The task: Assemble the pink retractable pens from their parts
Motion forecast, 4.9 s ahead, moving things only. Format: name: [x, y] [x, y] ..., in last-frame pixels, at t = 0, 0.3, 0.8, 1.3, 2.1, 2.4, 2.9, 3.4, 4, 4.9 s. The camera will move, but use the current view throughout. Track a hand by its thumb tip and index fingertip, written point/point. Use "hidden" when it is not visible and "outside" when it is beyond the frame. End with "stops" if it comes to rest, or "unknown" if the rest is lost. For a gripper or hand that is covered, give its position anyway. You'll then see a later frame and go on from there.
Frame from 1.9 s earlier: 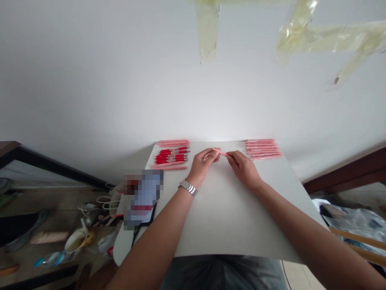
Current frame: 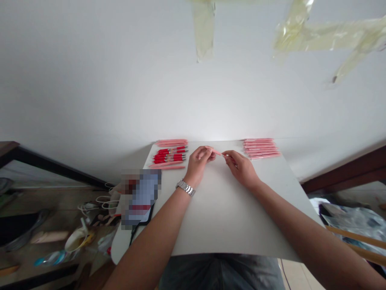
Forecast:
pink pen barrel: [213, 151] [211, 151] [208, 149] [199, 149] [199, 153] [199, 155] [200, 157] stops
left hand: [212, 149]/[213, 151] [211, 149]/[212, 149] [208, 147]/[209, 148] [200, 144]/[202, 148] [202, 154]/[203, 149] [201, 157]/[202, 154] [202, 157]/[201, 152] [205, 153]/[206, 149] [219, 155]/[217, 153] [218, 154]/[217, 153]

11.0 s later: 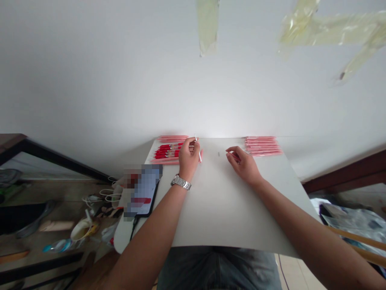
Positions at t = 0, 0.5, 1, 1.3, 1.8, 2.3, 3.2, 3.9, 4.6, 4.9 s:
pink pen barrel: [201, 155] [201, 155] [201, 155] [201, 155] [202, 156] [207, 154] [221, 157] [226, 154] [226, 153] [225, 151]
white pen refill: [198, 151] [197, 147] [197, 148] [196, 150] [197, 148] [210, 149] [216, 157] hidden hidden hidden
left hand: [198, 143]/[199, 141] [199, 148]/[197, 144] [201, 150]/[198, 147] [201, 150]/[198, 147] [200, 149]/[199, 146] [213, 152]/[215, 148] [223, 158]/[223, 158] [220, 153]/[220, 152] [219, 154]/[220, 153] [216, 152]/[217, 150]
right hand: [228, 155]/[227, 153] [228, 155]/[228, 154] [228, 155]/[228, 154] [228, 156]/[227, 155] [228, 156]/[228, 155] [228, 156]/[228, 151] [225, 163]/[226, 156] [228, 158]/[228, 155] [227, 156]/[228, 151] [229, 154]/[230, 149]

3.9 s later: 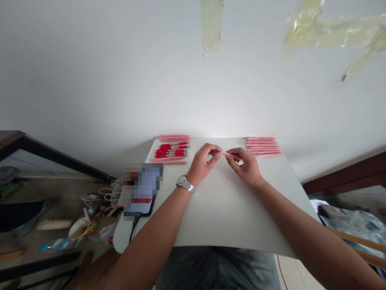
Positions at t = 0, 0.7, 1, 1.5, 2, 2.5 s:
left hand: [221, 154]/[221, 152] [219, 154]/[221, 153] [217, 152]/[218, 150] [215, 150]/[215, 149] [216, 152]/[217, 151] [212, 150]/[212, 149]
right hand: [228, 158]/[229, 155] [228, 156]/[229, 152] [230, 154]/[231, 149] [232, 151]/[234, 149] [233, 150]/[236, 148] [234, 149]/[237, 148]

